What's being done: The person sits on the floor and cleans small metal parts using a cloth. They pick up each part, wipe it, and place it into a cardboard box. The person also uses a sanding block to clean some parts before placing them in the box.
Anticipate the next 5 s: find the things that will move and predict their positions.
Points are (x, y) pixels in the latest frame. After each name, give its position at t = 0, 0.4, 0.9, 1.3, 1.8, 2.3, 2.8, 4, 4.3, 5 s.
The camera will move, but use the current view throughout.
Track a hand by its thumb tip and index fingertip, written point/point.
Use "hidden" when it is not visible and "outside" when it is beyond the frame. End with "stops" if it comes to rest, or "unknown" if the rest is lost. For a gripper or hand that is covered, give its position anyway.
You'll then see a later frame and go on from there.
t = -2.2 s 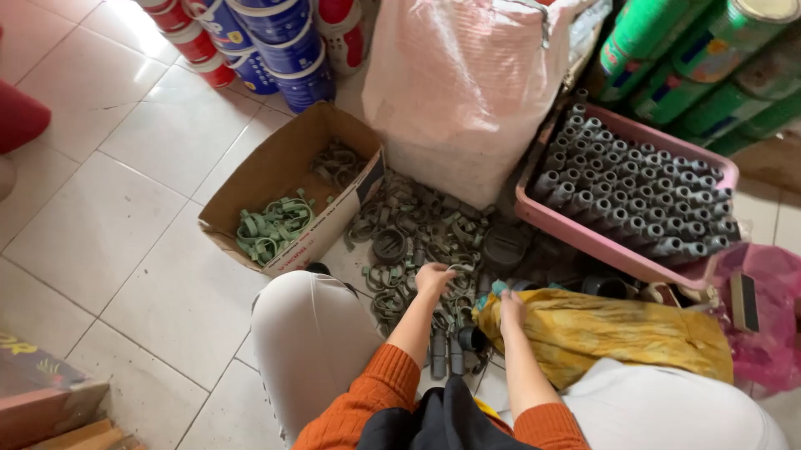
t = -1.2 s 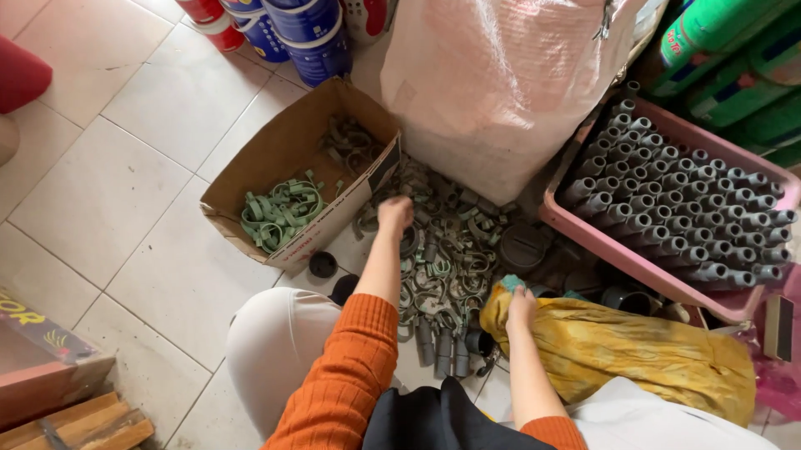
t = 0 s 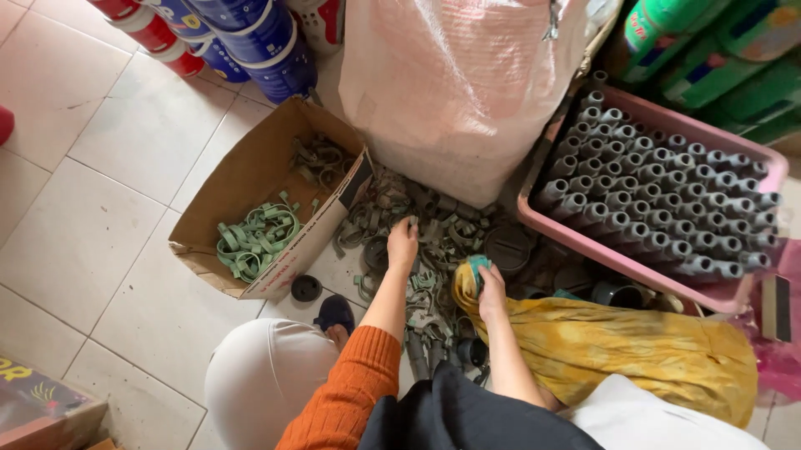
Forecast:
yellow cloth with teal edge: (607, 347) (607, 353) (611, 356) (614, 356) (616, 358) (613, 357) (617, 353) (617, 349) (617, 350) (621, 358)
gray-green pipe clamp: (412, 224) (449, 264) (456, 282) (458, 285) (456, 283) (452, 281) (443, 276) (484, 292) (470, 282) (477, 287)
left hand: (416, 226)/(411, 219) (452, 272)/(450, 262) (460, 285)/(453, 283) (464, 288)/(457, 287) (457, 286)/(449, 283) (457, 290)/(451, 282) (443, 285)/(442, 271) (489, 303)/(485, 281) (472, 290)/(466, 271) (475, 279)/(465, 285)
right hand: (478, 262)/(486, 256) (471, 275)/(474, 267) (453, 296)/(461, 278) (460, 297)/(467, 292) (455, 301)/(465, 301) (445, 310)/(457, 312) (464, 300)/(466, 300) (503, 285)/(501, 282) (491, 281)/(492, 278) (493, 285)/(502, 273)

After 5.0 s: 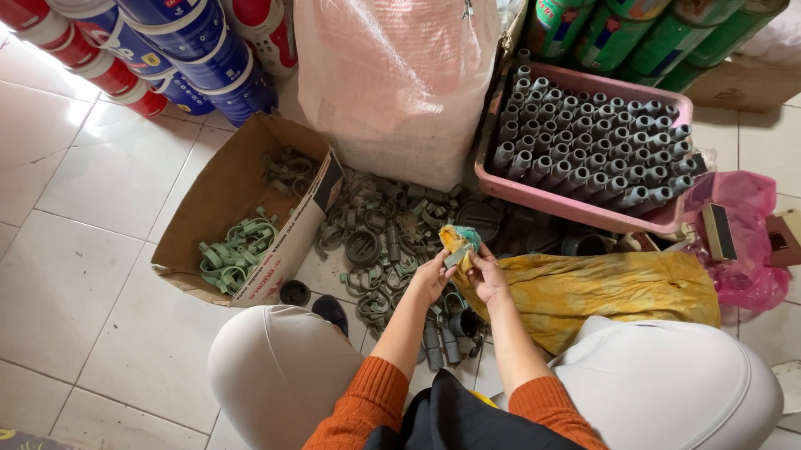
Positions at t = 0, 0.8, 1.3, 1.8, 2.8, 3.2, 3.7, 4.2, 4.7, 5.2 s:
gray-green pipe clamp: (453, 257) (429, 250) (437, 250) (446, 253) (459, 254) (423, 265) (436, 257) (446, 246) (447, 251) (454, 268)
left hand: (448, 248)/(442, 259) (422, 249)/(425, 244) (441, 256)/(436, 244) (450, 267)/(449, 249) (445, 263)/(450, 250) (428, 276)/(428, 262) (440, 263)/(431, 256) (454, 261)/(453, 252) (451, 256)/(447, 252) (461, 280)/(461, 275)
right hand: (465, 249)/(471, 238) (474, 260)/(475, 256) (445, 262)/(454, 253) (454, 256)/(461, 242) (489, 240)/(489, 240) (485, 252)/(485, 251) (472, 255)/(471, 253) (453, 251)/(451, 245) (455, 255)/(451, 243) (461, 250)/(461, 249)

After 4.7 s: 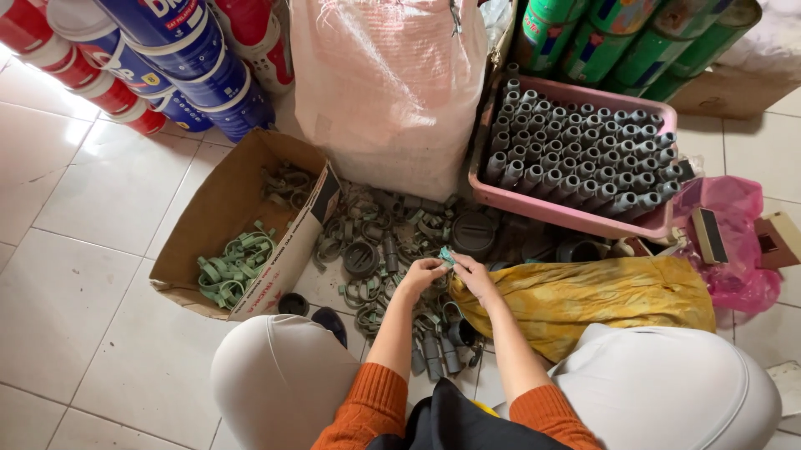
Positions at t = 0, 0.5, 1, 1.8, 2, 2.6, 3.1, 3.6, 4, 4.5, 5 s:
gray-green pipe clamp: (444, 262) (452, 279) (446, 257) hidden hidden hidden hidden hidden hidden hidden hidden
gray-green pipe clamp: hidden hidden hidden hidden hidden hidden (434, 259) (460, 283) (444, 275) stops
left hand: (448, 267)/(444, 263) (459, 291)/(459, 286) (450, 269)/(448, 264) (349, 191)/(346, 184) (406, 238)/(408, 231) (406, 260)/(404, 249) (442, 272)/(436, 267) (459, 291)/(459, 291) (451, 279)/(442, 276) stops
right hand: (453, 266)/(448, 255) (459, 261)/(458, 260) (485, 279)/(485, 281) (467, 281)/(473, 275) (472, 277)/(480, 273) (472, 261)/(483, 264) (445, 266)/(446, 261) (465, 278)/(466, 277) (457, 267)/(459, 266) (459, 270)/(466, 268) (454, 267)/(460, 264)

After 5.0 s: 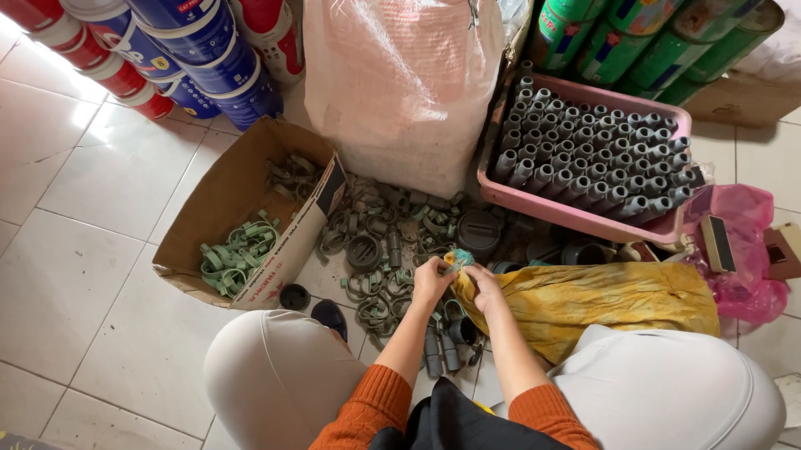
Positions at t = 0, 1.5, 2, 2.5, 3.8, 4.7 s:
gray-green pipe clamp: (448, 269) (453, 272) (451, 276) (450, 263) (465, 263) (460, 266)
left hand: (458, 274)/(448, 267) (454, 291)/(452, 283) (458, 286)/(450, 277) (458, 272)/(451, 269) (460, 268)/(453, 268) (450, 275)/(459, 260)
right hand: (460, 265)/(466, 263) (465, 275)/(468, 278) (462, 268)/(464, 267) (456, 263)/(458, 260) (473, 282)/(473, 283) (466, 251)/(469, 251)

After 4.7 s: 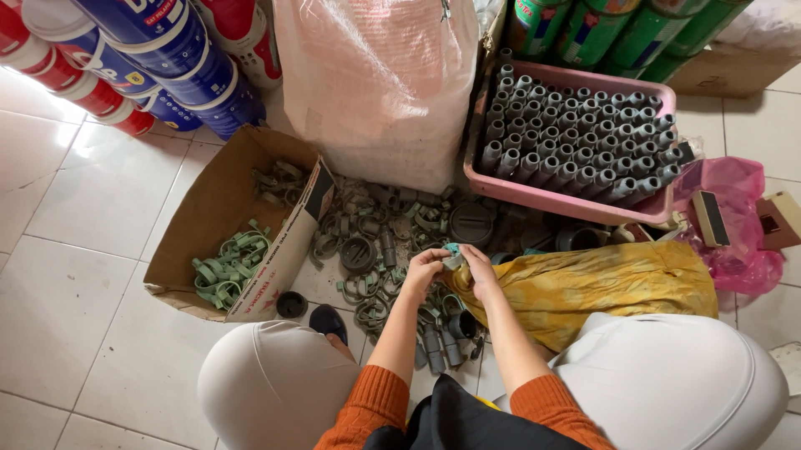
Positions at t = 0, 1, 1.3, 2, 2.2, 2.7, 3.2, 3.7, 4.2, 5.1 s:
gray-green pipe clamp: (451, 259) (447, 262) (457, 259) (449, 253) (445, 258) (422, 260) (442, 261) (456, 257) (424, 289) hidden
left hand: (441, 268)/(449, 253) (448, 270)/(441, 258) (455, 267)/(446, 258) (447, 261)/(441, 255) (433, 259)/(435, 257) (417, 254)/(427, 252) (438, 256)/(444, 251) (451, 264)/(450, 255) (425, 287)/(423, 291) (339, 206)/(336, 199)
right hand: (456, 243)/(459, 242) (457, 250)/(458, 248) (487, 250)/(483, 251) (487, 255)/(488, 253) (477, 245)/(480, 243) (420, 273)/(425, 263) (436, 267)/(453, 264) (455, 258)/(467, 243) (487, 256)/(485, 252) (471, 251)/(486, 260)

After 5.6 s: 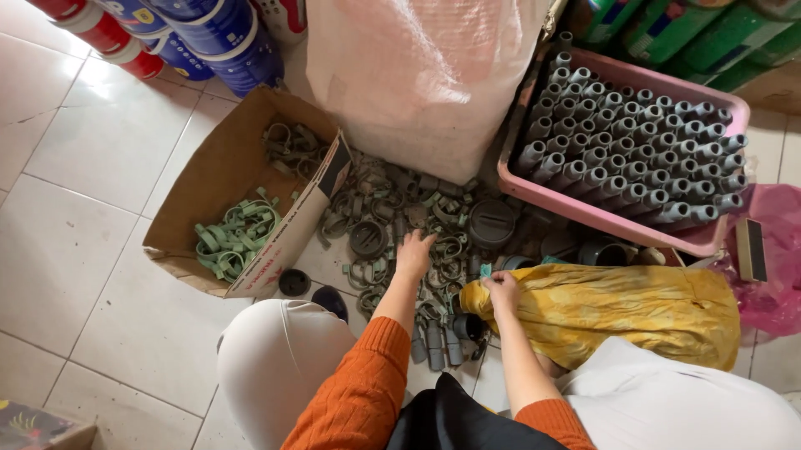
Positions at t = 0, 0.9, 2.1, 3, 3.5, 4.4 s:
yellow cloth with teal edge: (601, 307) (601, 308) (622, 317) (623, 316) (617, 313) (623, 321)
gray-green pipe clamp: hidden hidden (464, 268) (462, 264) (478, 261) (449, 264)
left hand: (421, 254)/(434, 238) (421, 264)/(426, 260) (459, 257)/(456, 270) (456, 253)/(451, 272) (484, 273)/(473, 250) (453, 271)/(438, 260)
right hand: (482, 278)/(491, 276) (481, 281)/(489, 278) (476, 264)/(479, 257) (480, 264)/(484, 259) (504, 259)/(504, 259) (470, 268)/(468, 256)

